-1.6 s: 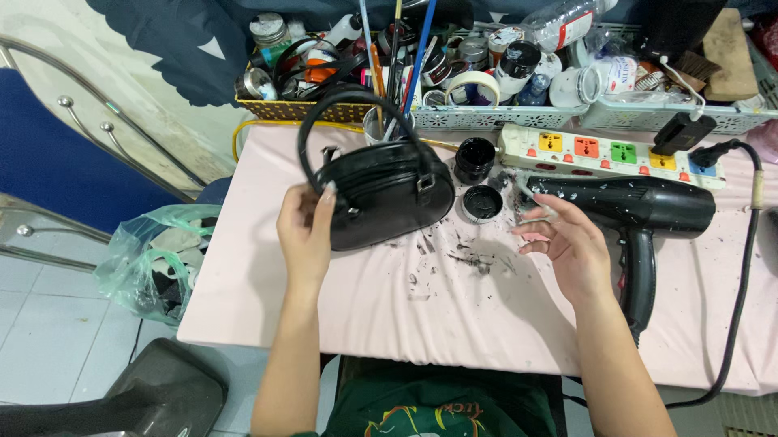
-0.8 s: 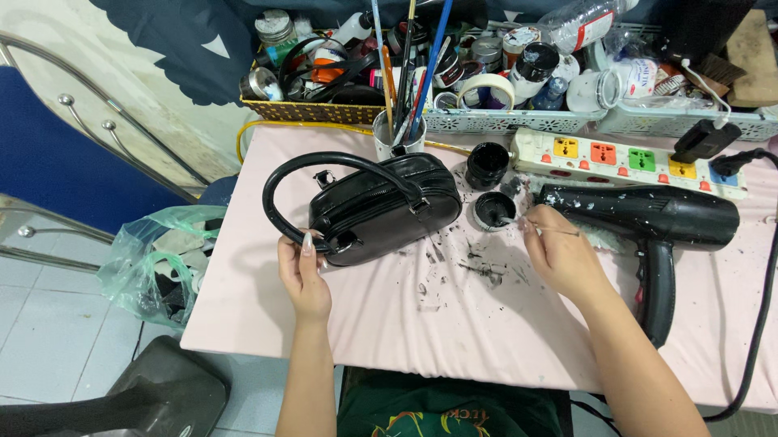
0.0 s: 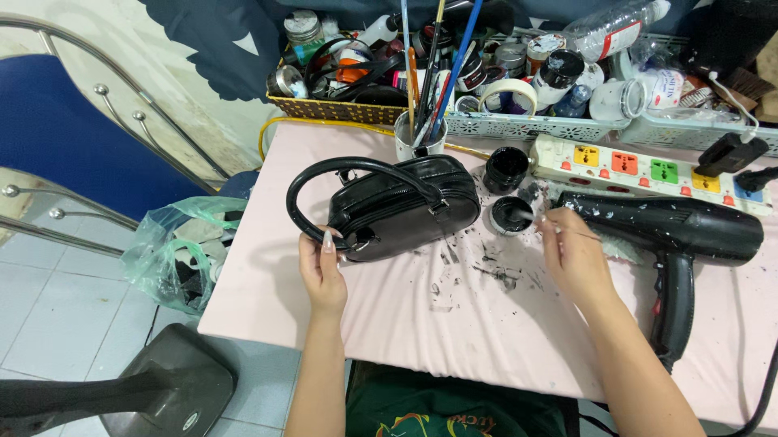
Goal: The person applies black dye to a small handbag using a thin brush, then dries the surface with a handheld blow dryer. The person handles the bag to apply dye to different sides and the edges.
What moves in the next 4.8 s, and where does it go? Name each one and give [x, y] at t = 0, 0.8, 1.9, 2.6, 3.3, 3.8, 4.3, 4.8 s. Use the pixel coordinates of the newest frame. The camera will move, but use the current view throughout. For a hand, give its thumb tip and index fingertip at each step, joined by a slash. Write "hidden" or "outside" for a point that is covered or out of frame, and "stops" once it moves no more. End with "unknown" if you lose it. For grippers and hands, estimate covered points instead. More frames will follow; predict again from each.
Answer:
thin clear-handled paintbrush: [559, 227] [484, 272] [471, 272] [465, 292] [469, 292] [498, 295] [510, 297] [490, 289]
left hand: [327, 239]/[333, 234] [335, 241]/[339, 234] [337, 245]/[340, 237] [339, 244]/[342, 237] [340, 245]/[342, 239] [373, 270]/[360, 255] [366, 266]/[364, 259] [366, 264]/[362, 262]
right hand: [544, 224]/[545, 221] [467, 266]/[475, 263] [455, 266]/[464, 264] [442, 273]/[450, 277] [450, 271]/[454, 277] [485, 278]/[493, 283] [497, 276]/[504, 283] [471, 273]/[482, 278]

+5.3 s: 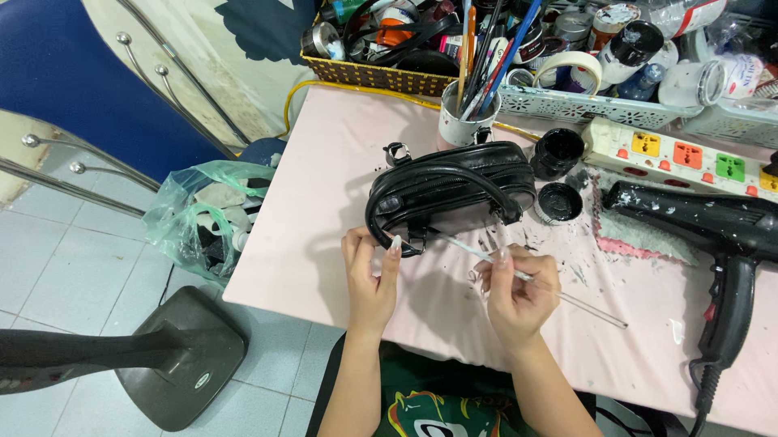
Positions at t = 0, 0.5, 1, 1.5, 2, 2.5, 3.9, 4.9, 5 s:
thin clear-handled paintbrush: [529, 279] [511, 286] [502, 281] [488, 284] [563, 305] [564, 297] [557, 291] [545, 287] [553, 292]
left hand: [397, 245]/[392, 238] [371, 214]/[378, 219] [368, 207]/[378, 218] [371, 200]/[377, 210] [397, 208]/[387, 219] [408, 202]/[392, 214] [380, 187]/[387, 190] stops
right hand: [504, 256]/[513, 262] [491, 269]/[499, 272] [481, 263]/[487, 265] [465, 262]/[473, 274] [540, 268]/[551, 279] [533, 255]/[546, 260] [538, 251]/[545, 264] [528, 255]/[538, 264] [539, 252]/[548, 263]

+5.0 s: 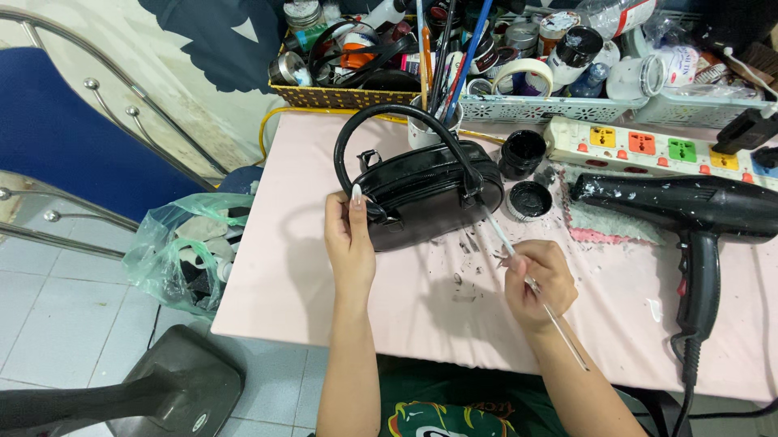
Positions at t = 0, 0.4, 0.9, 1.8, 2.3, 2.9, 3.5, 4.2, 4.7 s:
thin clear-handled paintbrush: [532, 285] [546, 283] [549, 268] [560, 258] [558, 282] [571, 286] [551, 281] [572, 262] [562, 282]
right hand: [515, 248]/[525, 258] [516, 247]/[524, 256] [514, 239]/[527, 248] [507, 238]/[524, 244] [498, 250]/[516, 258] [522, 246]/[536, 259] [498, 240]/[509, 249] [557, 270]/[543, 252] [665, 263]/[683, 264]

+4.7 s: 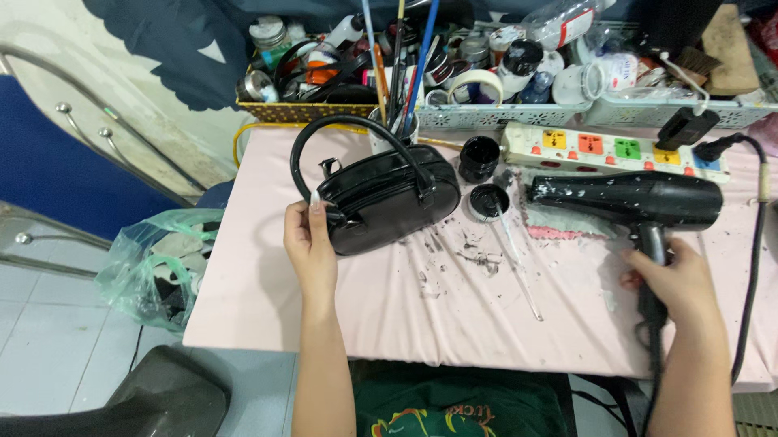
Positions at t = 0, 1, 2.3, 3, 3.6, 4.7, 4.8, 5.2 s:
black hair dryer: [639, 204] [510, 186] [512, 204] [493, 200] [631, 206] [619, 199] [609, 199] [587, 220]
left hand: [316, 204]/[323, 207] [328, 212]/[336, 216] [346, 238]/[346, 249] [342, 243]/[346, 251] [323, 211]/[336, 214] [392, 136]/[404, 130] [393, 134]/[405, 135] [395, 140]/[406, 141]
right hand: [625, 256]/[643, 257] [522, 250]/[537, 217] [525, 257]/[538, 239] [521, 251]/[540, 234] [617, 257]/[635, 247] [589, 247]/[610, 236] [582, 245]/[601, 233] [552, 245]/[586, 226]

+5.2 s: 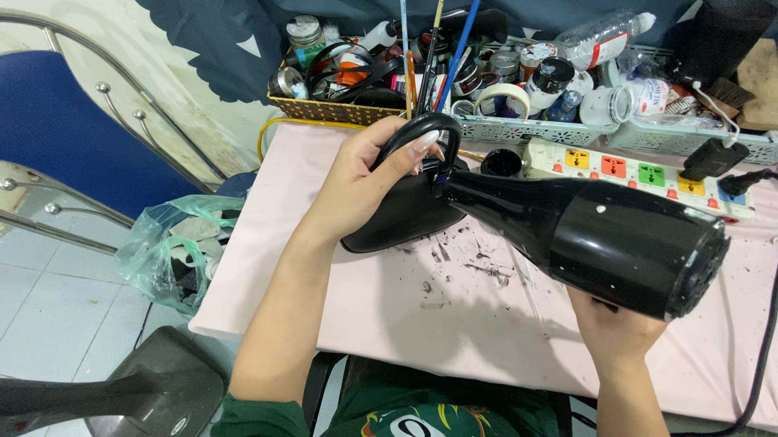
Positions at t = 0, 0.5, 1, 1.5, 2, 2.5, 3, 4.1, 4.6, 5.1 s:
black hair dryer: [608, 243] [611, 249] [633, 246] [632, 245] [582, 227] [543, 221] [631, 246] [598, 244] [570, 221] [624, 232]
left hand: [423, 146]/[433, 148] [420, 145]/[430, 147] [416, 148]/[427, 154] [417, 152]/[430, 155] [409, 161]/[424, 162] [398, 158]/[414, 164] [397, 153]/[414, 156] [406, 156]/[423, 154] [401, 161]/[416, 168] [400, 163]/[416, 167]
right hand: [568, 264]/[604, 248] [565, 266]/[609, 250] [594, 272]/[621, 263] [589, 269]/[615, 265] [555, 274]/[574, 264] [533, 272]/[550, 257] [595, 276]/[616, 267] [568, 273]/[599, 256] [548, 266]/[564, 258] [590, 269]/[612, 265]

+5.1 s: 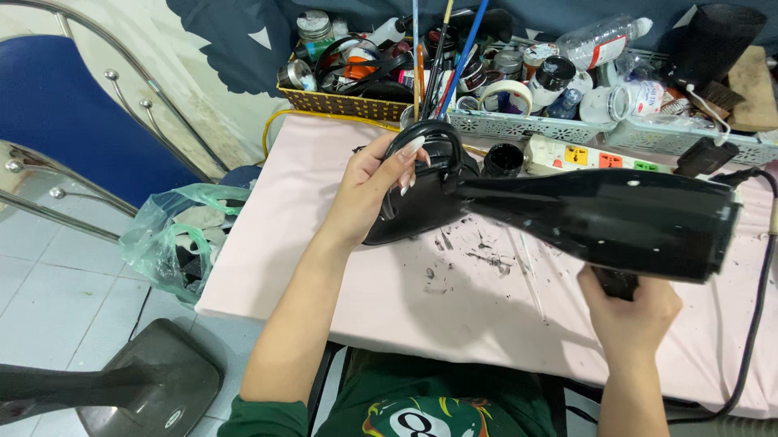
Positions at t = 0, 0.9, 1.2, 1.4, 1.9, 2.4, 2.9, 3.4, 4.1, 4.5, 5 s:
small black handbag: [416, 195] [419, 196] [414, 196] [416, 191] [417, 200] [434, 215] [447, 228] [440, 243] [446, 224] [418, 222] [419, 219]
black hair dryer: [620, 223] [647, 216] stops
left hand: [409, 151]/[424, 156] [401, 202]/[401, 192] [439, 314]/[442, 263] [426, 277]/[430, 243] [414, 177]/[403, 165] [410, 187]/[409, 164] [419, 204]/[418, 182] [418, 221]/[419, 201] [370, 260]/[369, 221] [392, 261]/[349, 215] [408, 265]/[352, 225]
right hand: [587, 261]/[608, 256] [624, 256]/[651, 250] [629, 249]/[664, 232] [556, 241]/[564, 220] [440, 224]/[437, 179] [461, 279]/[455, 263] [514, 263]/[539, 229] [499, 273]/[506, 196] [435, 306]/[523, 262] [448, 323]/[505, 249] [485, 291]/[531, 262]

